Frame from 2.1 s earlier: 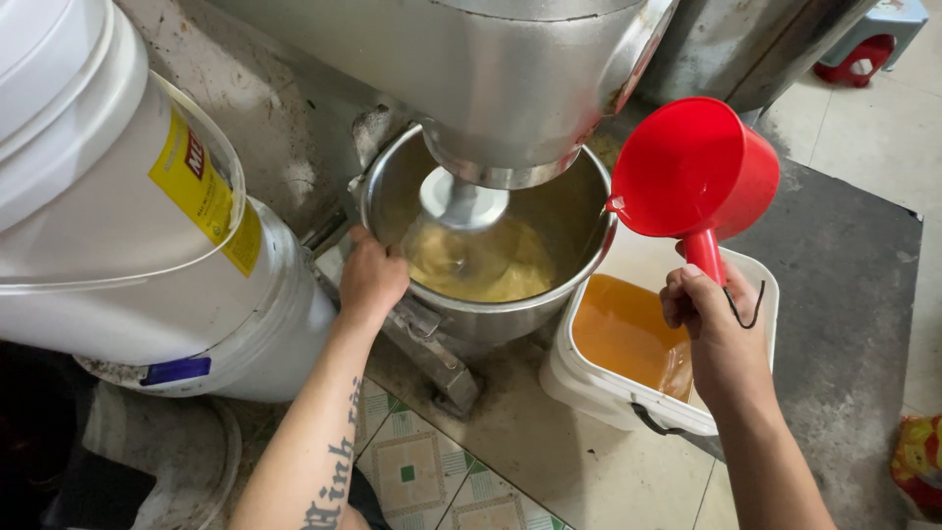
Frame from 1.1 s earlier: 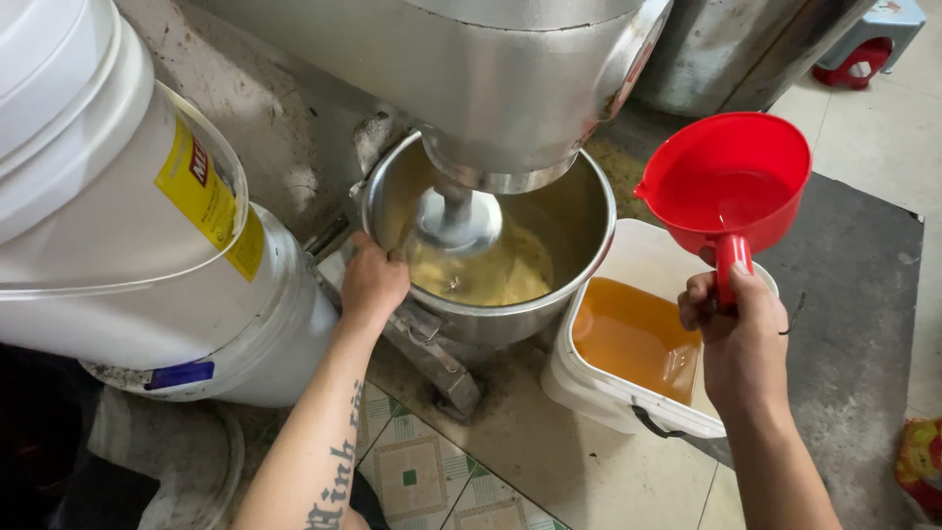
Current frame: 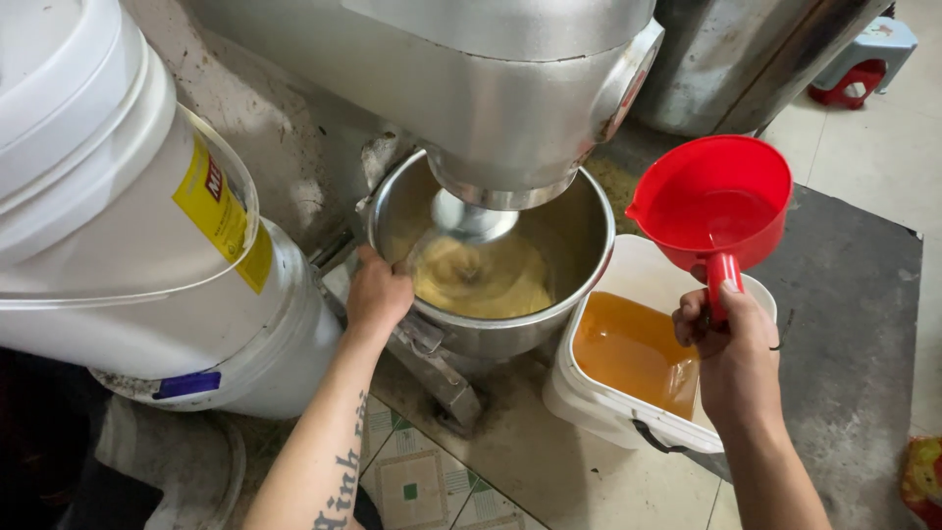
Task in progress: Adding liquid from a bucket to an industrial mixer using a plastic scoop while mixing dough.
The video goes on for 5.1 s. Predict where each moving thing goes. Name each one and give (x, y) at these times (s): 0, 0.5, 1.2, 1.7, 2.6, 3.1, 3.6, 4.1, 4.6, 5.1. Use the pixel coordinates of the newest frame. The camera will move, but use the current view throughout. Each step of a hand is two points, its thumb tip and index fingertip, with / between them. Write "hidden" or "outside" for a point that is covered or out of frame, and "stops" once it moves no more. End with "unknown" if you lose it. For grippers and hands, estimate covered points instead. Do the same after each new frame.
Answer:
red plastic scoop: (714, 215) (706, 212) (679, 212) (680, 209) (685, 207) (690, 207) (710, 211) (718, 215) stops
right hand: (732, 284)/(698, 273) (722, 292)/(693, 274) (688, 293)/(666, 276) (685, 292)/(666, 280) (686, 293)/(671, 277) (711, 290)/(677, 271) (728, 289)/(696, 272) stops

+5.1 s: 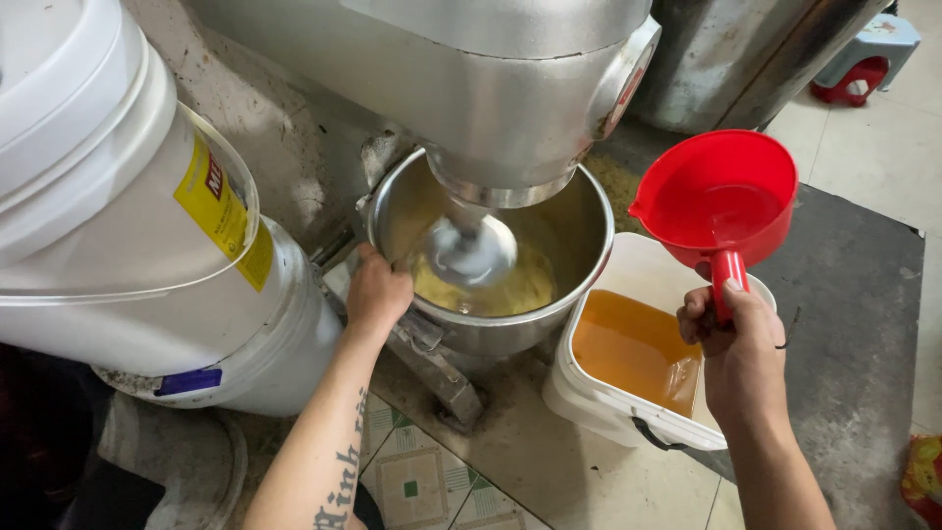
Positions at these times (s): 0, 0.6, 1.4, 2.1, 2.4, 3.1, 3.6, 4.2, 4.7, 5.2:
red plastic scoop: (718, 211) (715, 207) (702, 206) (683, 207) (680, 208) (682, 203) (680, 204) (697, 207) (713, 214) (719, 213)
right hand: (734, 285)/(702, 269) (732, 286)/(701, 270) (716, 290)/(689, 271) (688, 292)/(668, 271) (681, 294)/(666, 277) (682, 292)/(668, 273) (679, 293)/(664, 276) (713, 289)/(681, 270) (735, 285)/(701, 268) (740, 282)/(704, 268)

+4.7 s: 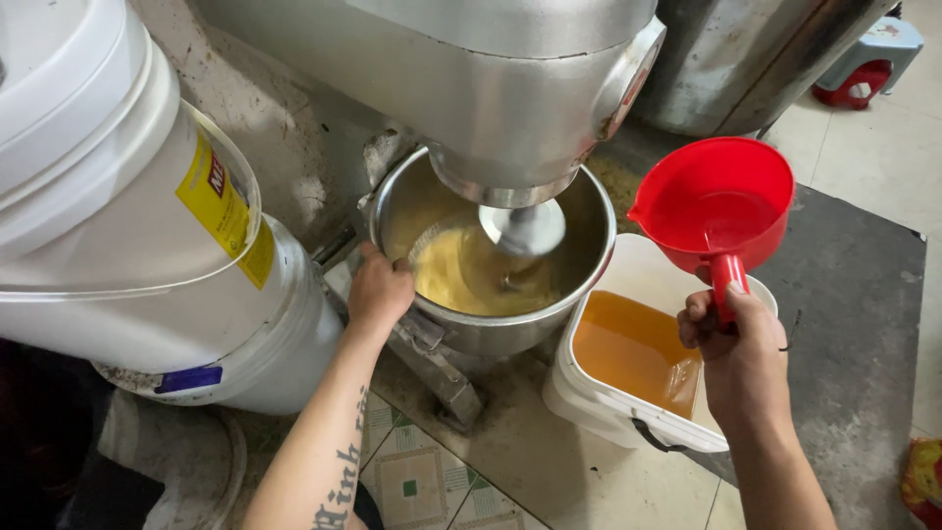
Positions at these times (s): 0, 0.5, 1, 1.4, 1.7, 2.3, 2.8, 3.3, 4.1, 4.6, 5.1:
red plastic scoop: (715, 216) (721, 216) (725, 217) (721, 217) (716, 216) (699, 210) (679, 213) (676, 211) (679, 209) (691, 211) (720, 222)
right hand: (737, 288)/(703, 270) (742, 285)/(706, 270) (744, 287)/(710, 270) (740, 289)/(705, 270) (734, 294)/(704, 277) (709, 299)/(684, 275) (686, 299)/(667, 282) (678, 300)/(664, 282) (678, 302)/(664, 290) (714, 293)/(678, 275) (741, 288)/(704, 276)

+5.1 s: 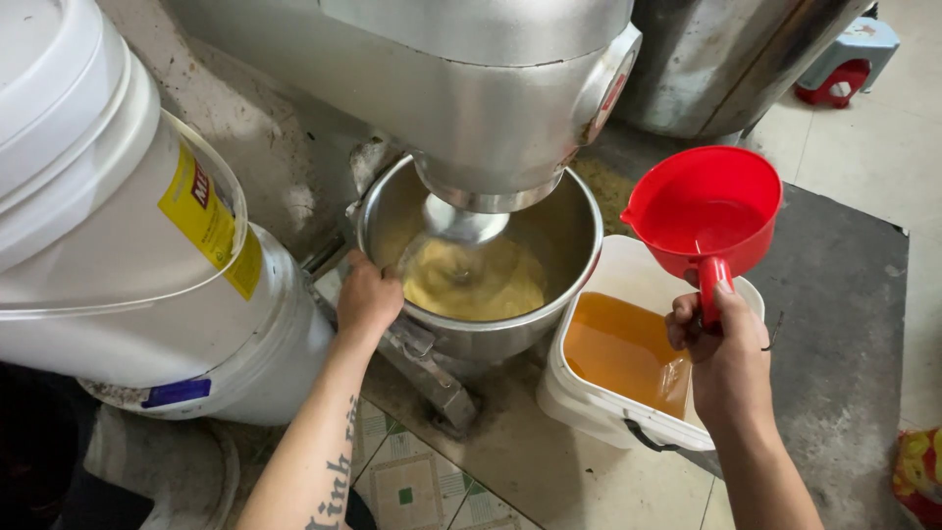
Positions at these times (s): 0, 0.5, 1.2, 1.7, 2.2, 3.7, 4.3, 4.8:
red plastic scoop: (705, 222) (703, 222) (702, 222) (703, 216) (688, 208) (663, 208) (663, 209) (700, 212)
right hand: (727, 287)/(691, 276) (724, 287)/(689, 276) (724, 287)/(689, 276) (721, 290)/(687, 276) (697, 296)/(673, 274) (665, 298)/(651, 287) (662, 300)/(653, 283) (725, 286)/(683, 271)

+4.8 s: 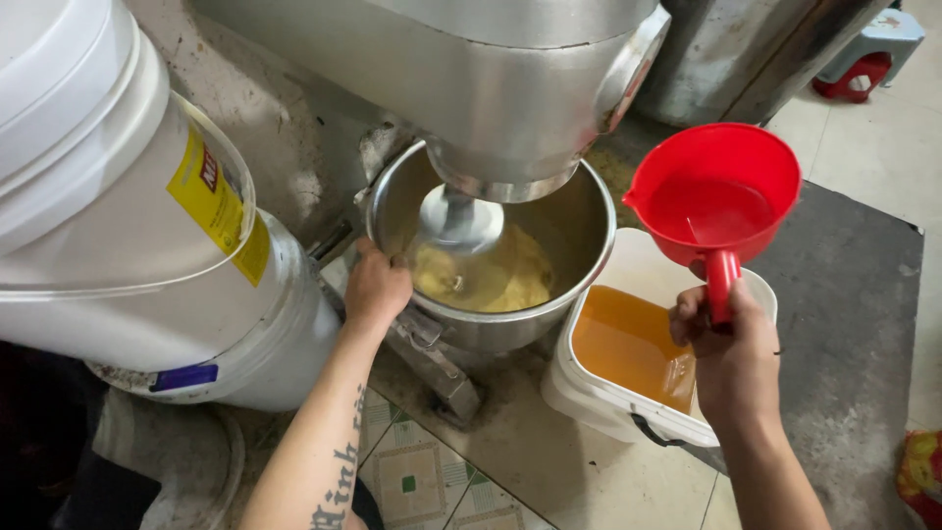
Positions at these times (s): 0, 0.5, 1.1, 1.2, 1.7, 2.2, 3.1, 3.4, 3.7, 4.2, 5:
red plastic scoop: (715, 206) (689, 304) (656, 324) (643, 324) (667, 304) (721, 257) (759, 210) (743, 205) (712, 209) (684, 211) (675, 209)
right hand: (740, 282)/(696, 266) (692, 327)/(694, 351) (637, 351)/(644, 375) (637, 345)/(641, 366) (687, 305)/(676, 331) (732, 290)/(713, 298) (747, 291)/(731, 296) (731, 291)/(717, 287) (709, 292)/(690, 276) (682, 297)/(664, 278) (666, 299)/(654, 278)

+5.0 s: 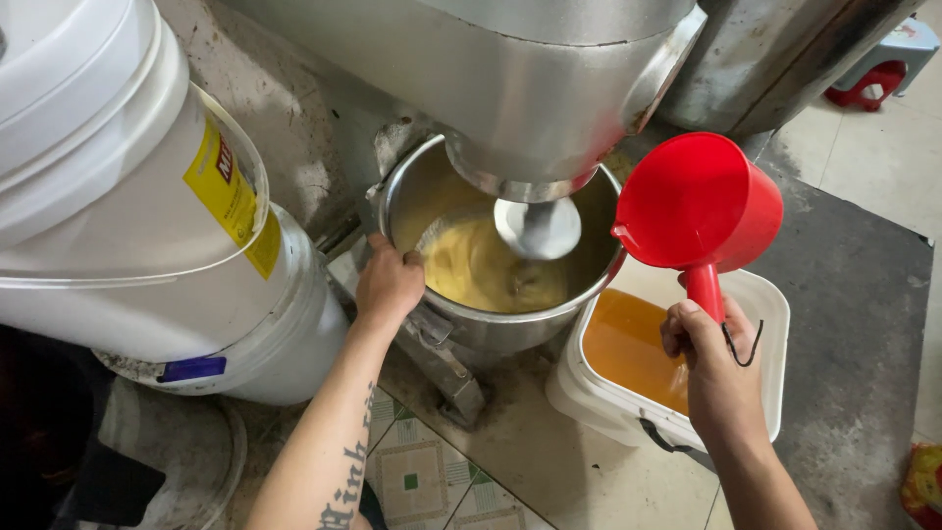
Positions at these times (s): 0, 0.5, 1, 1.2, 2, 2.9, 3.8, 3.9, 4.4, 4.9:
red plastic scoop: (699, 216) (702, 214) (703, 213) (704, 213) (723, 222) (732, 225) (737, 223) (736, 222) (728, 220) (703, 219)
right hand: (688, 308)/(674, 286) (686, 307)/(678, 282) (687, 308)/(677, 284) (688, 308)/(677, 288) (729, 310)/(699, 291) (735, 308)/(707, 289) (739, 309)/(712, 290) (740, 309)/(712, 289) (728, 309)/(703, 284) (702, 313)/(685, 290)

